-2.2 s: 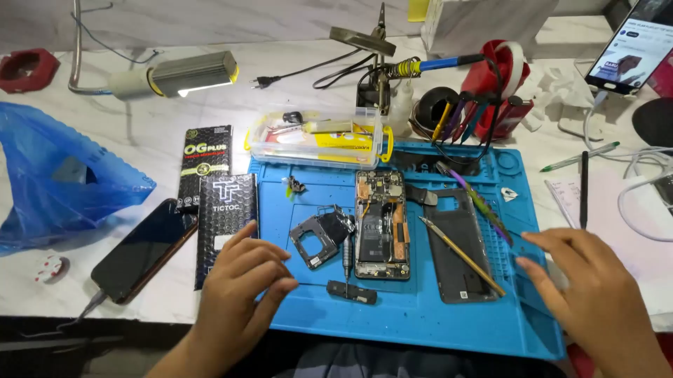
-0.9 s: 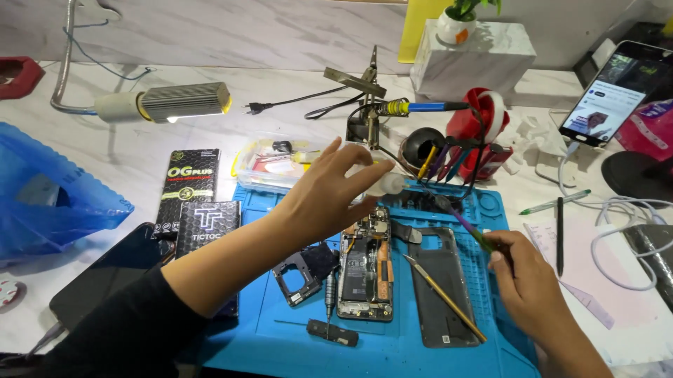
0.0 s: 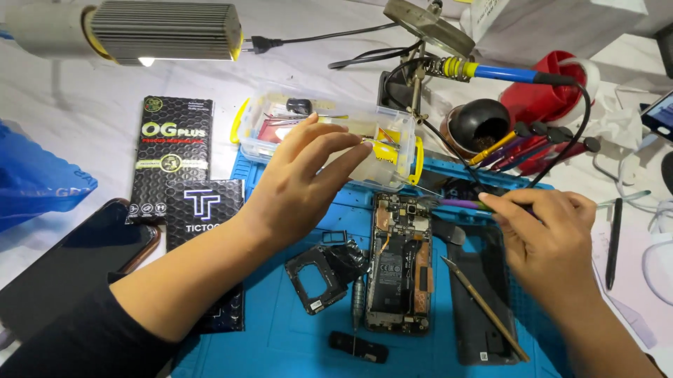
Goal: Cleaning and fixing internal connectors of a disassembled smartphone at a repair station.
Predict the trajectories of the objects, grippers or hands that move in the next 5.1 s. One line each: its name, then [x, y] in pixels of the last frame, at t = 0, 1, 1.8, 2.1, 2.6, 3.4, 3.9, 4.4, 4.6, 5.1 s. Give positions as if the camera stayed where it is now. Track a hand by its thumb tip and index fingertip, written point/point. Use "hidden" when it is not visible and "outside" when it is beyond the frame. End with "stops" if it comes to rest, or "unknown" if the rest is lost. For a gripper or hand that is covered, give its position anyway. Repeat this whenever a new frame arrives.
purple and green toothbrush: [471, 205] [468, 214] [467, 215] [463, 229] [466, 242] [472, 209] [444, 214] stops
small translucent squeeze bottle with needle tip: [355, 166] [356, 168] [351, 163] [390, 132] [447, 120] [442, 120] stops
left hand: [343, 156]/[367, 147] [369, 169]/[380, 171] [337, 153]/[364, 144] [394, 148]/[397, 103] [442, 135]/[454, 101] [421, 130]/[436, 93] [390, 268]/[392, 220] stops
right hand: [502, 208]/[483, 197] [485, 220]/[474, 205] [487, 221]/[474, 206] [492, 237]/[472, 219] [493, 245]/[477, 236] [495, 231]/[483, 203] [468, 227]/[449, 209] [479, 222]/[454, 210] [484, 222]/[453, 211] [486, 222]/[452, 214]

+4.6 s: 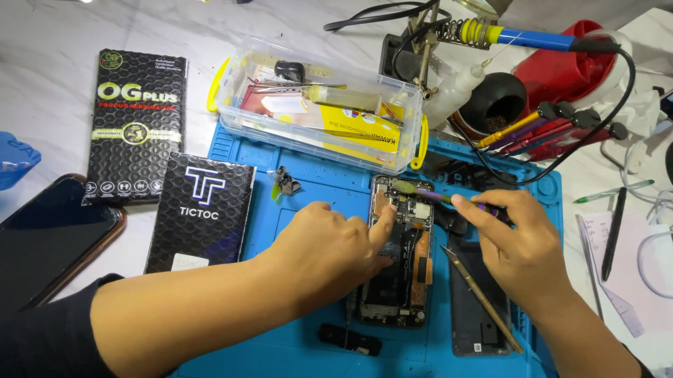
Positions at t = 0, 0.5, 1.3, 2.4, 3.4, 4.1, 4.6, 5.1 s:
purple and green toothbrush: [453, 200] [452, 202] [448, 211] [468, 210] [472, 200] [481, 189] [473, 192] [466, 190]
right hand: [489, 210]/[458, 198] [492, 210]/[457, 201] [488, 218]/[455, 211] [499, 215]/[470, 210] [500, 212]/[476, 201] [503, 204]/[485, 185] [501, 203]/[478, 187] [494, 203]/[470, 189]

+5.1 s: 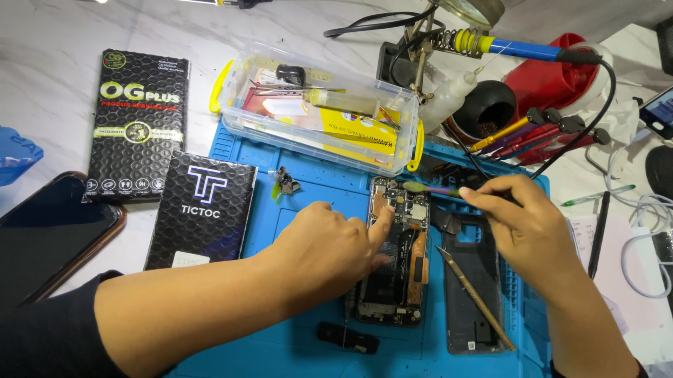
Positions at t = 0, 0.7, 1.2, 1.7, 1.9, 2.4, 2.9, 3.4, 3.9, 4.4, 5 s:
purple and green toothbrush: [462, 193] [434, 202] [436, 199] [442, 192] [434, 191] [424, 203] [427, 194] [420, 211] [452, 194] [444, 200] [460, 200]
opened smartphone with exposed board and battery: [394, 251] [394, 251] [394, 251] [394, 251] [394, 251] [394, 251] [394, 251] [394, 251] [395, 252] [401, 267] [402, 267]
left hand: [384, 260]/[389, 207] [382, 260]/[390, 212] [385, 260]/[389, 209] [384, 260]/[389, 209] [385, 260]/[389, 207] [385, 261]/[389, 212] [385, 266]/[387, 209] [389, 276]/[370, 236] [385, 259]/[378, 226] [391, 272]/[390, 235] [389, 270]/[388, 239]
right hand: [488, 205]/[465, 192] [464, 215]/[433, 199] [463, 210]/[436, 196] [481, 201]/[443, 190] [469, 203]/[437, 189] [455, 214]/[424, 202] [464, 208]/[428, 192] [451, 225]/[421, 210] [492, 210]/[455, 193] [467, 218]/[445, 197] [491, 219]/[460, 195]

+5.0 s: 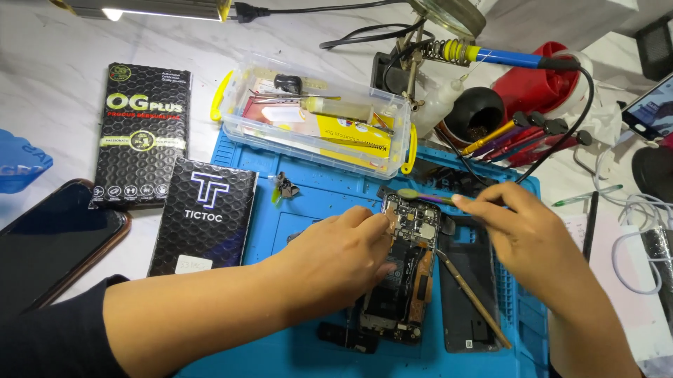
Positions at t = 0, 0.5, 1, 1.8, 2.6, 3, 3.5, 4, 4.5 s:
purple and green toothbrush: [456, 202] [453, 198] [443, 199] [474, 196] [464, 205] [437, 201] [430, 205] [454, 196] [447, 202]
left hand: [390, 270]/[388, 240] [391, 270]/[391, 235] [390, 270]/[389, 239] [389, 270]/[389, 237] [391, 268]/[391, 232] [391, 269]/[391, 234] [391, 267]/[390, 237] [392, 267]/[401, 219] [392, 266]/[400, 225]
right hand: [486, 219]/[455, 197] [477, 214]/[452, 193] [476, 213]/[445, 198] [512, 213]/[476, 193] [491, 220]/[464, 200] [462, 216]/[435, 201] [460, 220]/[431, 203] [476, 212]/[453, 193] [485, 213]/[450, 201]

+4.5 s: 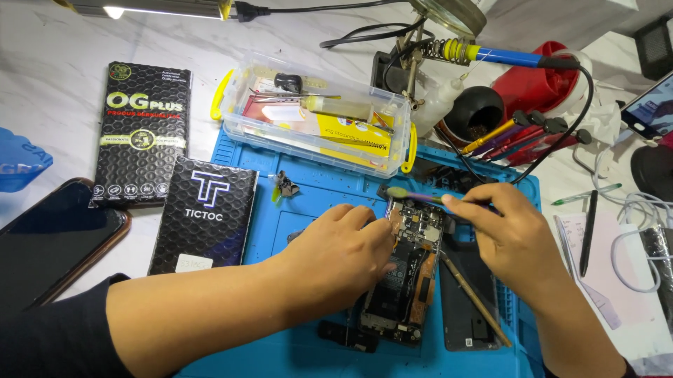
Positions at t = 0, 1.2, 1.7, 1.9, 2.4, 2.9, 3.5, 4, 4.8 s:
purple and green toothbrush: [446, 201] [473, 207] [460, 199] [457, 210] [456, 210] [469, 208] [452, 206] [476, 229] [477, 237]
left hand: [391, 265]/[399, 223] [392, 262]/[400, 216] [388, 256]/[380, 234] [390, 255]/[377, 239] [389, 254]/[376, 243] [391, 253]/[373, 247] [390, 251]/[373, 245] [391, 280]/[371, 242] [382, 281]/[376, 236]
right hand: [484, 212]/[449, 199] [497, 222]/[473, 204] [473, 222]/[459, 198] [477, 229]/[457, 210] [483, 228]/[456, 210] [491, 224]/[469, 207] [470, 225]/[449, 205] [500, 249]/[472, 230] [501, 256]/[473, 236]

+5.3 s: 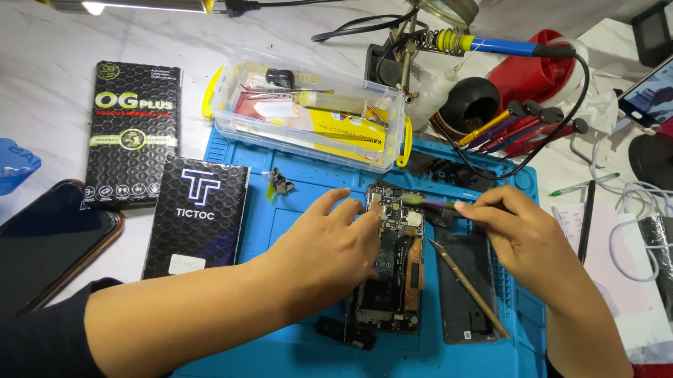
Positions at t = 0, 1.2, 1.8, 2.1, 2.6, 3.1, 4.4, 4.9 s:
purple and green toothbrush: [459, 207] [441, 204] [455, 202] [453, 210] [471, 205] [454, 210] [429, 203] [420, 211]
left hand: [377, 274]/[371, 232] [380, 265]/[374, 231] [366, 243]/[372, 234] [360, 243]/[369, 236] [360, 242]/[371, 235] [361, 246]/[373, 233] [408, 342]/[403, 323] [406, 339]/[403, 321]
right hand: [488, 224]/[458, 207] [469, 217]/[443, 203] [492, 215]/[457, 202] [484, 221]/[453, 212] [507, 217]/[471, 206] [486, 222]/[454, 212] [469, 209]/[430, 202] [464, 223]/[423, 213]

